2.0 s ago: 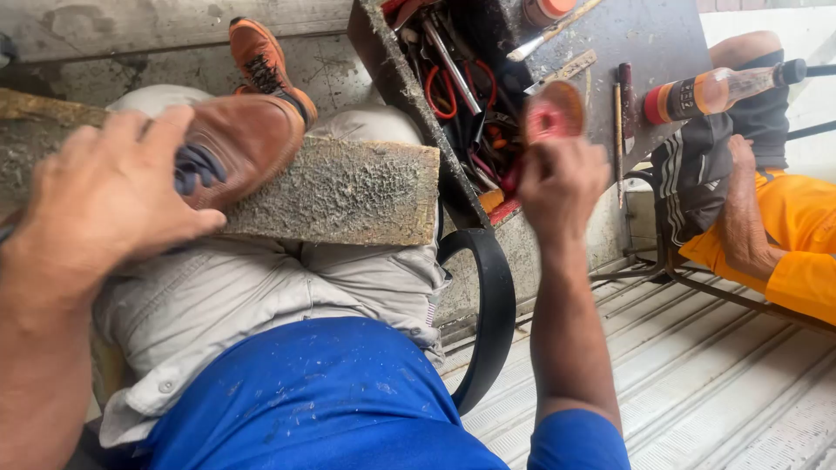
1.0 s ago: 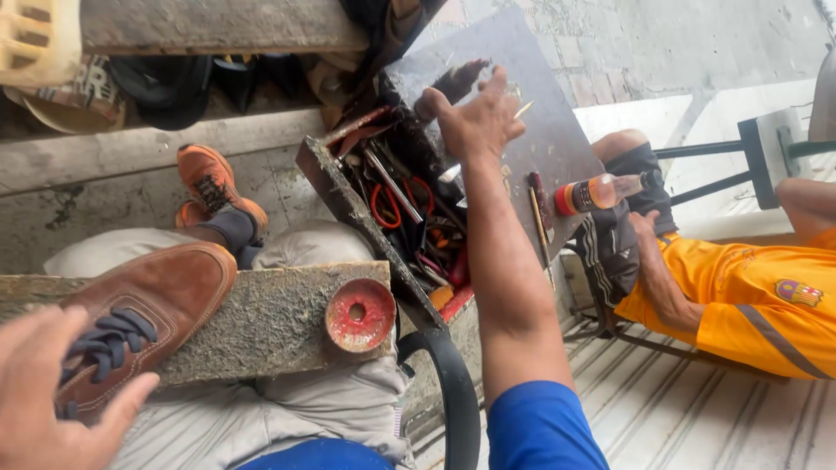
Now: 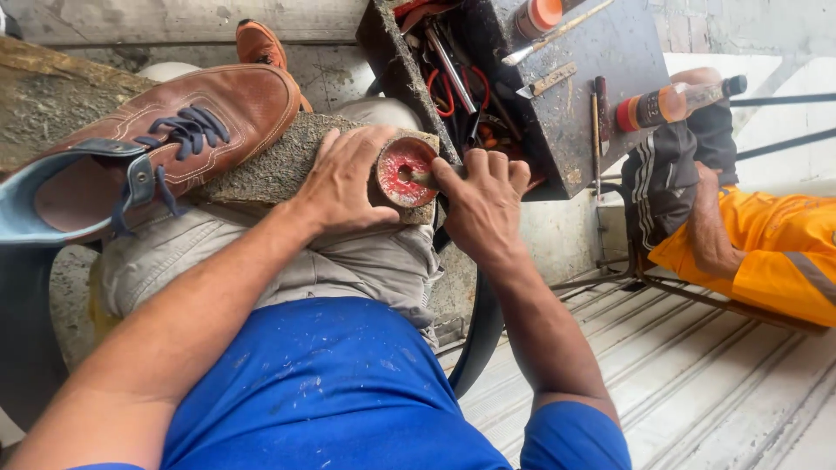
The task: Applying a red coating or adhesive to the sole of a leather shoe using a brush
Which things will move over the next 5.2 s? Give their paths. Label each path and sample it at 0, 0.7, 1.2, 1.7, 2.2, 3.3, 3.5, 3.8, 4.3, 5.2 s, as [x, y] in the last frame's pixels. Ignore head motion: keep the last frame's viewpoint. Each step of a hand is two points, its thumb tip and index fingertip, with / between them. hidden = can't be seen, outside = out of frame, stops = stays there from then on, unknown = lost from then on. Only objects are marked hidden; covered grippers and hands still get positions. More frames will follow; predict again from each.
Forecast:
brown leather shoe: [150, 150] [150, 150] [150, 150] [150, 150] [150, 150] [150, 150] [150, 150] [150, 150] [141, 146] [268, 125]
dark squeeze bottle with nozzle: [444, 180] [427, 171] [429, 172] [449, 181] [611, 148] [627, 46] stops
long wooden paintbrush: [559, 30] [559, 30] [559, 30] [559, 30] [559, 30] [559, 30] [575, 15] [559, 30] [547, 58] [573, 179]
left hand: [400, 221]/[396, 126] [399, 217]/[388, 136] [395, 219]/[384, 137] [406, 214]/[400, 123] [405, 210]/[399, 119] [398, 212]/[400, 127] [361, 219]/[370, 141] [295, 185]/[286, 110] [284, 186]/[255, 90] [289, 196]/[247, 54]
right hand: [459, 193]/[436, 167] [452, 181]/[433, 161] [454, 184]/[436, 163] [455, 212]/[452, 164] [576, 178]/[618, 121] [550, 33]/[558, 34] [523, 41]/[536, 36] [533, 51]/[563, 38] [546, 57]/[561, 50] [449, 171]/[455, 165]

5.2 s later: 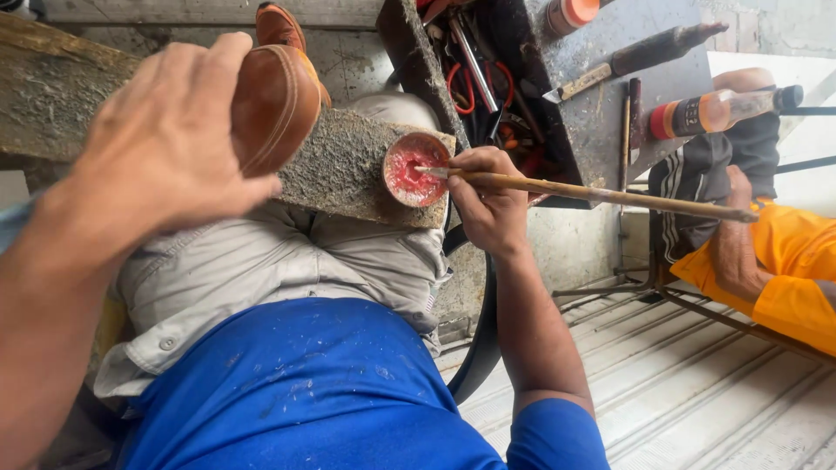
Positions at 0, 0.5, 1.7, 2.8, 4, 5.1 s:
brown leather shoe: [268, 115] [205, 219] [217, 231] [270, 248] [364, 269] [385, 279]
long wooden paintbrush: [588, 193] [557, 172] [566, 148] [577, 181] [616, 323] [631, 376]
left hand: [280, 194]/[240, 40] [263, 312]/[177, 149] [269, 333]/[185, 158] [318, 323]/[251, 197] [380, 328]/[368, 245] [385, 326]/[396, 251]
right hand: [454, 175]/[460, 169] [440, 169]/[447, 160] [487, 151]/[501, 138] [474, 151]/[471, 162] [452, 324]/[485, 308] [463, 348]/[495, 342]

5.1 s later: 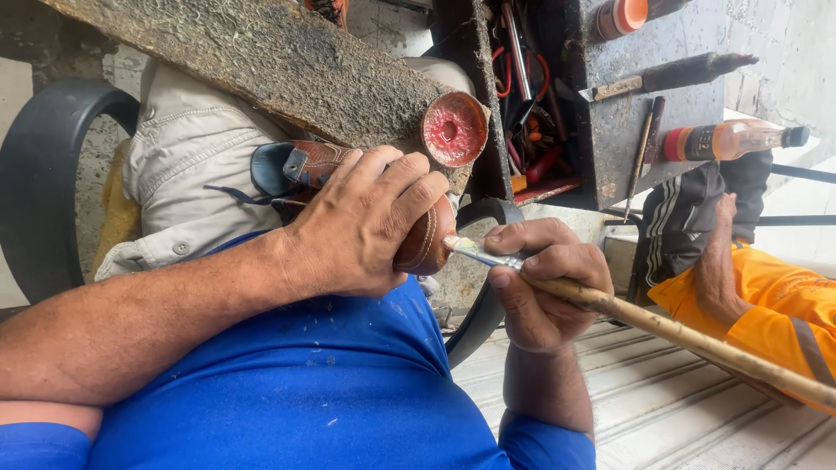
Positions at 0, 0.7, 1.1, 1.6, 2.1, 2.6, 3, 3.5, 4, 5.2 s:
brown leather shoe: [405, 228] [405, 225] [406, 224] [406, 233] [407, 232] [408, 233] [408, 227] [407, 223] [405, 225] [382, 238]
long wooden paintbrush: [647, 321] [617, 359] [644, 319] [640, 275] [641, 275] [641, 333] [627, 362] [629, 345] [628, 363] [603, 254]
left hand: [413, 258]/[445, 182] [411, 261]/[446, 183] [415, 272]/[442, 178] [429, 256]/[439, 187] [414, 255]/[439, 186] [430, 248]/[443, 191] [409, 267]/[445, 183] [401, 248]/[440, 174] [405, 247]/[439, 177] [403, 257]/[409, 196]
right hand: [502, 273]/[533, 271] [490, 290]/[522, 300] [495, 293]/[530, 289] [507, 257]/[540, 246] [505, 251]/[534, 244] [492, 280]/[531, 279] [485, 291]/[518, 299] [461, 282]/[480, 289] [487, 290]/[516, 301] [476, 252]/[501, 241]

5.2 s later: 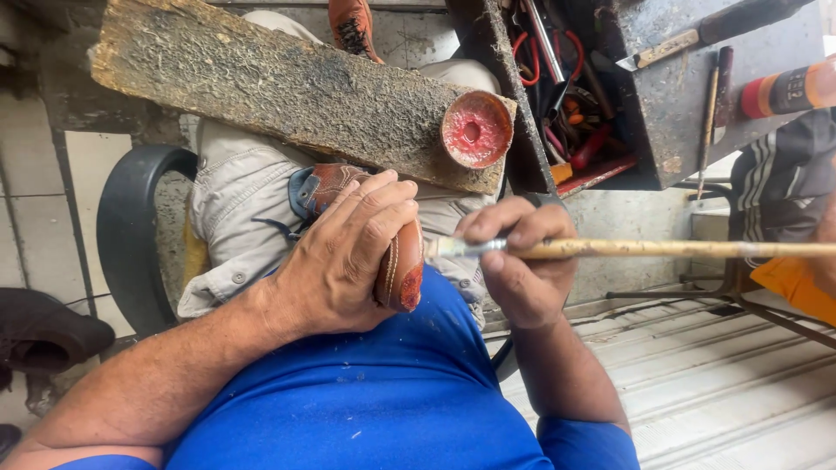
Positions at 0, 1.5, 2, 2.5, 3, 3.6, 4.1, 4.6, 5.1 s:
brown leather shoe: [392, 255] [395, 264] [413, 248] [395, 236] [294, 181] [247, 183] [298, 236] [302, 234] [311, 255]
long wooden paintbrush: [634, 248] [628, 273] [642, 347] [649, 294] [664, 148] [640, 120] [600, 197] [795, 112] [704, 156]
left hand: [416, 271]/[413, 211] [423, 287]/[421, 216] [417, 289]/[434, 199] [398, 281]/[419, 190] [301, 294]/[325, 80] [191, 108]/[304, 97] [295, 146]/[386, 110] [306, 118]/[397, 111] [355, 121]/[424, 105]
right hand: [491, 258]/[517, 244] [489, 286]/[523, 272] [476, 299]/[509, 302] [482, 283]/[512, 278] [500, 140]/[501, 139] [527, 130]/[545, 120] [557, 136]/[535, 149] [726, 65]/[723, 70] [536, 169]/[581, 137]

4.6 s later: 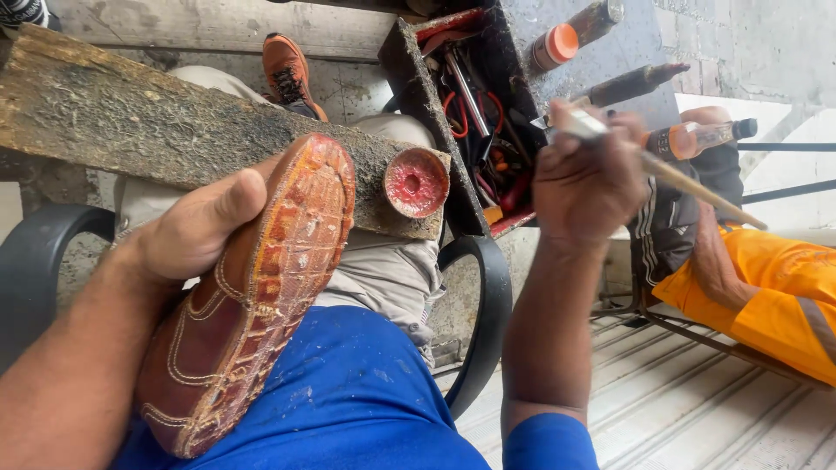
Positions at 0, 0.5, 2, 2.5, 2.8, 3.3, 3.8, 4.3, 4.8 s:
brown leather shoe: [251, 294] [260, 313] [260, 334] [263, 336] [268, 328] [264, 341] [269, 326] stops
long wooden paintbrush: [660, 167] [601, 206] [556, 326] [549, 311] [547, 347] [608, 195] [540, 307] [524, 337] [516, 319]
left hand: [256, 183]/[342, 168] [305, 183]/[368, 161] [326, 209]/[359, 160] [329, 208]/[366, 159] [343, 215]/[358, 164] [344, 229]/[358, 170] [335, 197]/[370, 160] [330, 191]/[355, 194] [329, 190]/[347, 189]
right hand: [609, 130]/[607, 134] [472, 218]/[507, 189] [393, 317]/[441, 302] [391, 306]/[442, 287] [384, 323]/[421, 309] [458, 193]/[494, 175] [374, 320]/[417, 299] [361, 313]/[411, 296] [379, 279]/[426, 273]

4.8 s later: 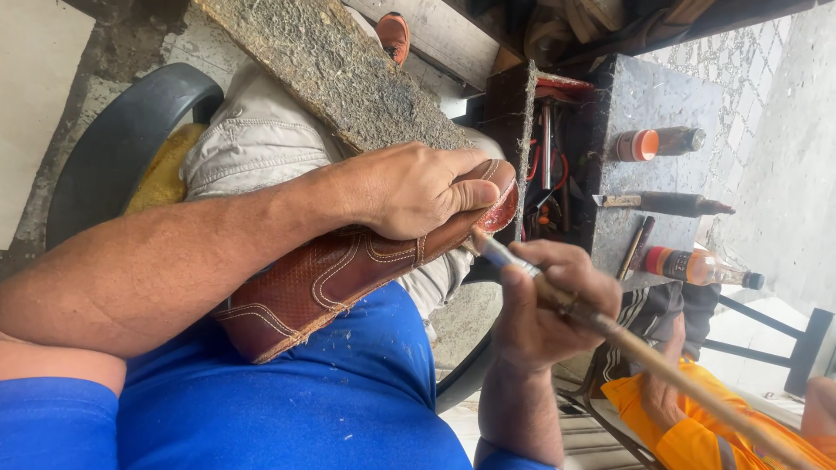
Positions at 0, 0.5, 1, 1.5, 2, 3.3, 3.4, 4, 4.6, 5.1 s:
brown leather shoe: [366, 264] [365, 264] [371, 265] [392, 252] [396, 261] [345, 230] [354, 234] [350, 252] [366, 249] [364, 260]
long wooden paintbrush: [634, 347] [592, 370] [678, 343] [681, 329] [732, 251] [614, 250] [626, 249] [575, 268] [633, 289] [630, 284]
left hand: [498, 179]/[480, 183] [497, 192]/[466, 196] [501, 197]/[469, 201] [507, 154]/[514, 153] [528, 178]/[533, 162] [391, 185]/[424, 131] [408, 195]/[434, 137] [395, 216]/[425, 135] [410, 206]/[444, 135] [417, 218]/[450, 149]
right hand: [512, 268]/[555, 281] [482, 286]/[530, 301] [534, 265]/[575, 275] [504, 262]/[541, 271] [567, 218]/[597, 216] [501, 211]/[511, 208] [505, 208]/[522, 210] [545, 218]/[546, 238] [609, 227]/[603, 231] [509, 250]/[525, 240]

